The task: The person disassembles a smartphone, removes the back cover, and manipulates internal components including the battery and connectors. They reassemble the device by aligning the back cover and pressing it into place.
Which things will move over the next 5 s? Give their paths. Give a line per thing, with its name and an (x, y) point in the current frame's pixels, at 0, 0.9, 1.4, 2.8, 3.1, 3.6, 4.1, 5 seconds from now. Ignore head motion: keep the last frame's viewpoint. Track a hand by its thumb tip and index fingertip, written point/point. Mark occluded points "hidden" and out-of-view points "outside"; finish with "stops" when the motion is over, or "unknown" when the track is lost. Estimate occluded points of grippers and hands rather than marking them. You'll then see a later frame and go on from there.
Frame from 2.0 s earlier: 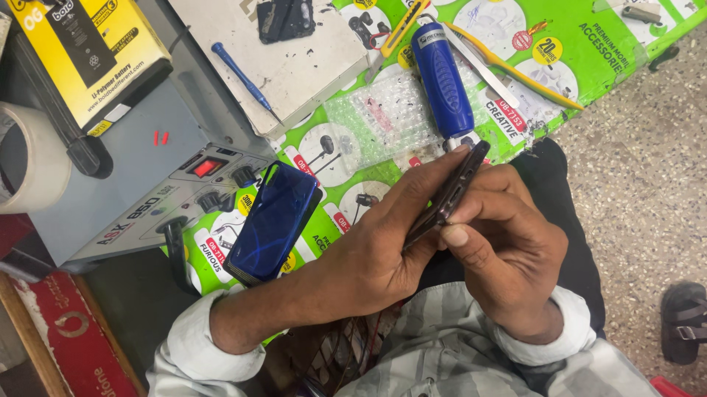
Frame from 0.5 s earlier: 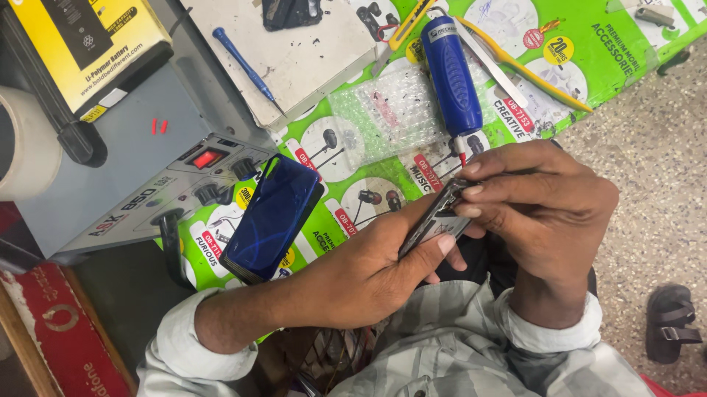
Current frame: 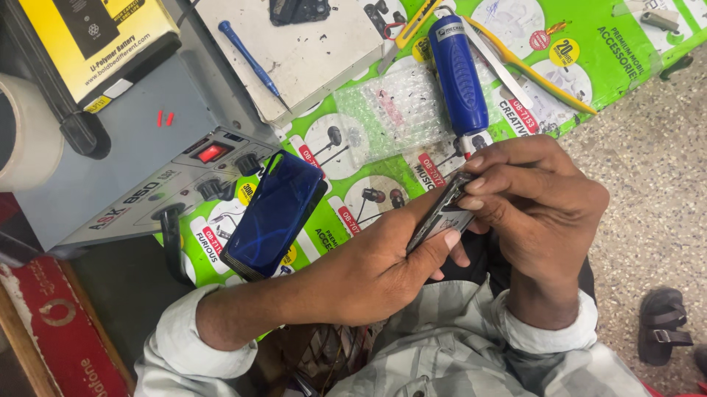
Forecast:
smartphone with exposed back: (442, 215) (440, 215) (441, 217) (449, 219) (458, 224) (456, 244) (461, 230) (446, 233)
left hand: (457, 237)/(477, 203) (453, 237)/(467, 179) (452, 235)/(468, 167) (461, 242)/(482, 193) (462, 248)/(486, 197) (455, 263)/(480, 209) (466, 262)/(486, 232) (433, 268)/(457, 178)
right hand: (468, 192)/(477, 179) (462, 201)/(473, 192) (461, 207)/(476, 199) (477, 213)/(492, 201) (476, 230)/(507, 226) (488, 243)/(558, 214) (486, 231)/(553, 202) (482, 258)/(523, 201)

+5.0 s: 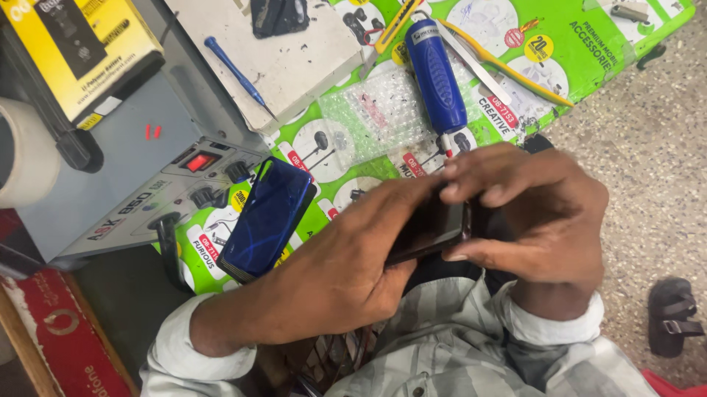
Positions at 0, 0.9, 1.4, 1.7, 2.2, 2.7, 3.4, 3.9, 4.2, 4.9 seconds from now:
smartphone with exposed back: (425, 229) (403, 230) (369, 152) (391, 151) (429, 171) (439, 174) (450, 182) (448, 184) (446, 185) (423, 188)
left hand: (415, 264)/(433, 174) (389, 262)/(388, 183) (368, 165)/(331, 94) (407, 190)/(337, 111) (389, 169)/(395, 140) (395, 174)/(396, 151) (412, 182)/(426, 171) (411, 182)/(427, 174) (407, 181)/(419, 171) (426, 199)/(414, 180)
right hand: (461, 252)/(496, 193) (458, 228)/(504, 209) (440, 188)/(451, 120) (410, 173)/(427, 138) (445, 185)/(471, 160) (457, 188)/(484, 162) (477, 193)/(489, 170) (473, 192)/(486, 170) (471, 197)/(488, 179) (445, 210)/(464, 181)

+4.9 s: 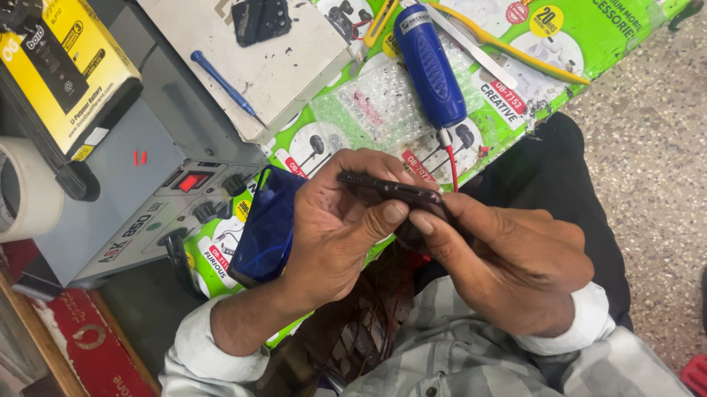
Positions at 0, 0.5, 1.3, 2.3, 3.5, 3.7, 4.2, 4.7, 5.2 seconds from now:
smartphone with exposed back: (400, 196) (399, 200) (402, 205) (404, 215) (421, 195) (408, 201) (409, 198) (403, 190) (409, 196)
left hand: (400, 209)/(390, 188) (397, 212)/(389, 196) (394, 218)/(390, 200) (393, 220)/(386, 194) (384, 223)/(364, 186) (385, 238)/(370, 194) (383, 232)/(355, 188) (375, 234)/(335, 190) (365, 196)/(351, 163)
right hand: (426, 216)/(443, 185) (423, 228)/(441, 197) (422, 230)/(440, 200) (416, 264)/(426, 205) (475, 191)/(451, 175) (473, 184)/(453, 172) (433, 172)/(428, 158) (424, 181)/(413, 156) (463, 184)/(465, 163)

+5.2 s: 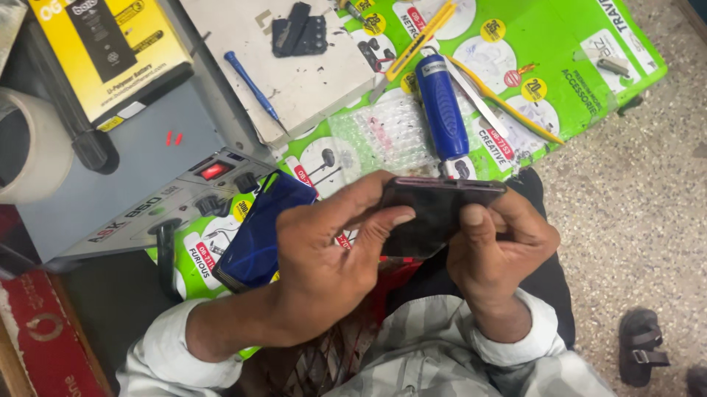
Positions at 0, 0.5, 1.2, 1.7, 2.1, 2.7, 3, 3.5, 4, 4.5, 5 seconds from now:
smartphone with exposed back: (433, 215) (435, 221) (439, 220) (411, 204) (408, 203) (415, 216) (436, 212) (422, 180) (394, 173) (330, 120) (305, 129)
left hand: (402, 209)/(394, 177) (407, 196)/(413, 177) (411, 197)/(417, 181) (371, 174)/(387, 158) (366, 173)/(381, 163) (371, 193)/(371, 176) (329, 152)/(414, 177) (373, 228)/(413, 186) (376, 220)/(400, 183) (351, 170)/(364, 136) (351, 186)/(361, 152)
right hand: (478, 210)/(476, 193) (448, 226)/(474, 216) (441, 229)/(470, 211) (419, 252)/(448, 199) (433, 251)/(451, 213) (433, 251)/(454, 222) (442, 254)/(430, 242) (447, 218)/(432, 210) (425, 198)/(411, 194) (427, 205)/(438, 191) (401, 207)/(407, 193)

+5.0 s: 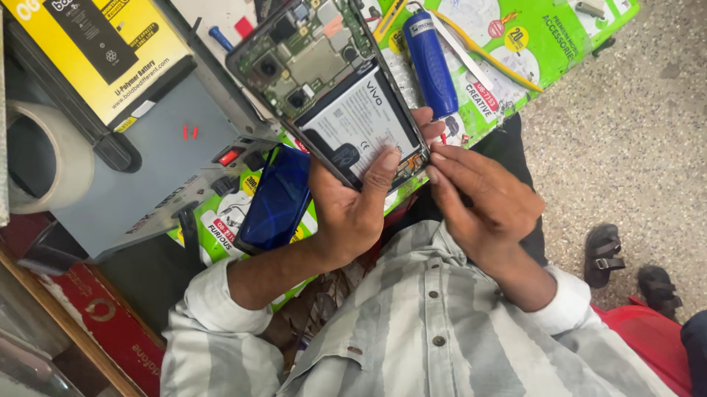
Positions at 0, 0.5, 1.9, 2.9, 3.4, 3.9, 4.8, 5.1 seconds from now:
smartphone with exposed back: (335, 94) (338, 115) (351, 120) (352, 122) (392, 130) (431, 147) (400, 122) (337, 109)
left hand: (392, 152)/(398, 115) (399, 158)/(390, 124) (404, 166)/(394, 126) (406, 171)/(396, 131) (426, 180)/(429, 149) (442, 195)/(439, 151) (420, 168)/(411, 119) (371, 148)/(358, 90)
right hand: (433, 168)/(442, 155) (419, 164)/(425, 151) (428, 182)/(440, 165) (435, 186)/(441, 168) (461, 161)/(475, 145) (470, 134)/(471, 122) (465, 117)/(473, 96) (407, 189)/(440, 119)

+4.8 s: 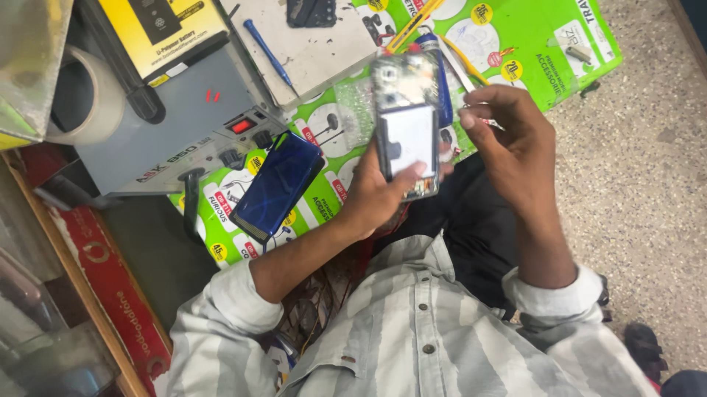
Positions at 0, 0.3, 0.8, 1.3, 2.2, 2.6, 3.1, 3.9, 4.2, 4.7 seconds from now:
smartphone with exposed back: (407, 124) (354, 102) (365, 106) (376, 107) (386, 117) (370, 114) (370, 120) (370, 128) (369, 128) (394, 125)
left hand: (421, 165)/(417, 122) (380, 138)/(373, 91) (355, 144)/(384, 96) (362, 156)/(385, 92) (390, 175)/(392, 94) (360, 130)/(392, 98) (360, 141)/(387, 97) (346, 123)/(374, 92) (344, 122)/(373, 93) (408, 153)/(390, 98)
right hand: (465, 124)/(473, 107) (407, 183)/(443, 124) (387, 187)/(458, 113) (403, 192)/(481, 128) (422, 202)/(490, 147) (389, 181)/(449, 123) (387, 179)/(454, 125) (389, 177)/(430, 135) (390, 177)/(431, 142) (429, 169)/(462, 134)

